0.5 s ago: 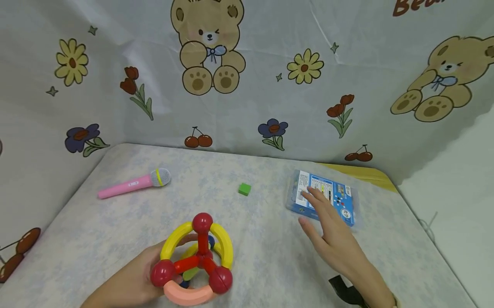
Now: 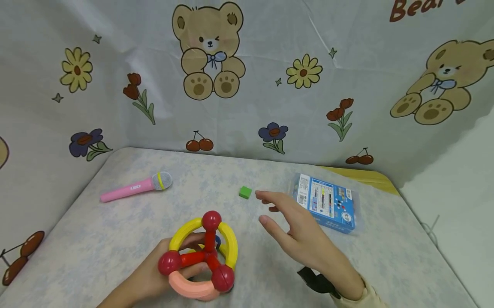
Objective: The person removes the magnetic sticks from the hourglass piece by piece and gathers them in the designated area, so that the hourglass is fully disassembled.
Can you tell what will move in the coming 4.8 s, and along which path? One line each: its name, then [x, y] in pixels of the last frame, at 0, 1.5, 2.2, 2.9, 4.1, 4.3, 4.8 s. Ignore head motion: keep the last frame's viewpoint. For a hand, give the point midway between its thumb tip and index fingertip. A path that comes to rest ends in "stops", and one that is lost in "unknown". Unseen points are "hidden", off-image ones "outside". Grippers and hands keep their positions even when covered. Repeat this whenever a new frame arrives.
magnetic stick hourglass structure: [207, 256] [223, 233] stops
yellow curved magnetic stick: [231, 240] [246, 214] [252, 208] [264, 219] [260, 235] stops
red magnetic ball: [223, 278] [241, 247] stops
pink curved magnetic stick: [191, 289] [214, 257] stops
red magnetic ball: [211, 221] [226, 199] stops
left hand: [211, 250] [229, 228] stops
right hand: [260, 206] [241, 204] [248, 198] [264, 211] [262, 231] [263, 235] [262, 241]

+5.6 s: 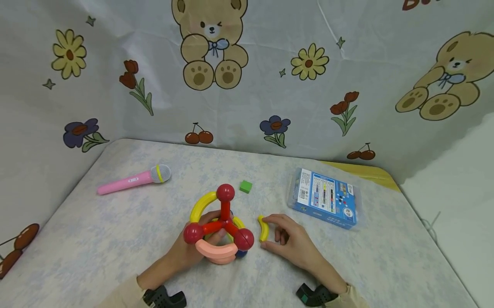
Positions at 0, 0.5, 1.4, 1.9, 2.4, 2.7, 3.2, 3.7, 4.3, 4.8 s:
yellow curved magnetic stick: [265, 228] [268, 239] stops
red magnetic ball: [244, 240] [244, 240] [244, 239] [246, 239] [249, 237] [252, 235] [254, 235] [262, 230] [278, 233] [278, 219]
pink curved magnetic stick: [216, 252] [217, 253] [217, 250] [218, 250] [218, 250] [206, 258] [193, 266] stops
right hand: [264, 234] [266, 227] [243, 243] [242, 238] [244, 236] [248, 234] [249, 234] [257, 229] [276, 233] [278, 219]

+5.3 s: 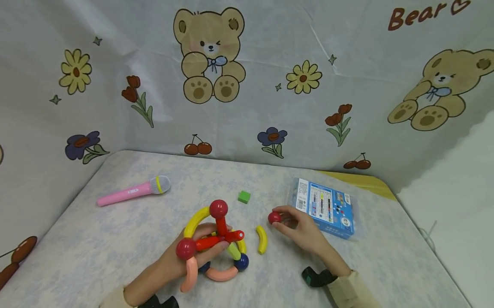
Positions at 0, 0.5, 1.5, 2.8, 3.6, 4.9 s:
pink curved magnetic stick: [191, 275] [190, 275] [191, 276] [194, 279] [199, 281] [219, 256]
right hand: [276, 220] [274, 219] [275, 216] [238, 250] outside [229, 279]

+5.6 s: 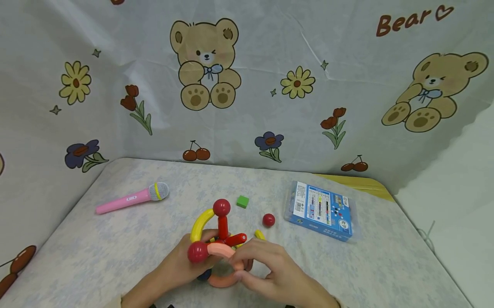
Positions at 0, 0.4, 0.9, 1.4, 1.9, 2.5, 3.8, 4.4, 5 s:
pink curved magnetic stick: [224, 251] [228, 244] [232, 242] [233, 245] [237, 242] [240, 238] [235, 236] [235, 242] [235, 238]
left hand: [229, 250] [231, 250] [233, 249] [232, 249] [232, 250] [231, 249] [233, 246] [226, 238] [227, 244]
right hand: [236, 270] [242, 262] [247, 246] [247, 248] [250, 248] [254, 240] [251, 241] stops

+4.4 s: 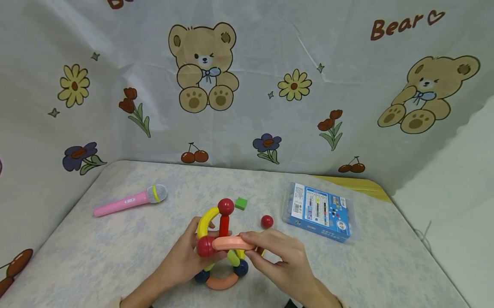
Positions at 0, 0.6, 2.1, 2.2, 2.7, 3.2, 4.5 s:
pink curved magnetic stick: [233, 243] [233, 238] [262, 232] [269, 232] [279, 232] [272, 246] [264, 246]
right hand: [247, 246] [249, 244] [275, 233] [279, 233] [289, 239] [278, 251] [265, 250]

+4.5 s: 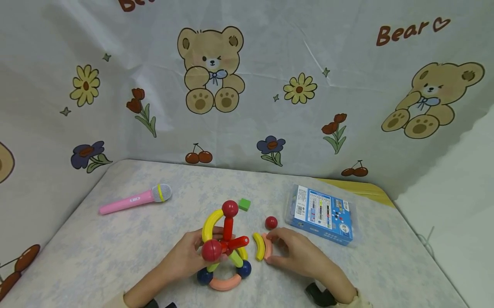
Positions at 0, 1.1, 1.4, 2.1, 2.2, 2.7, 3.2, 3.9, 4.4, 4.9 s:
pink curved magnetic stick: [268, 246] [267, 255] stops
red magnetic ball: [230, 209] [233, 209] [234, 210] [240, 211] [241, 211] [241, 213] [245, 215] [247, 218] [248, 222] [248, 223]
right hand: [268, 251] [239, 211] [234, 212] [238, 215] [239, 215] [240, 217] [242, 218] [242, 222] [241, 225] [239, 225]

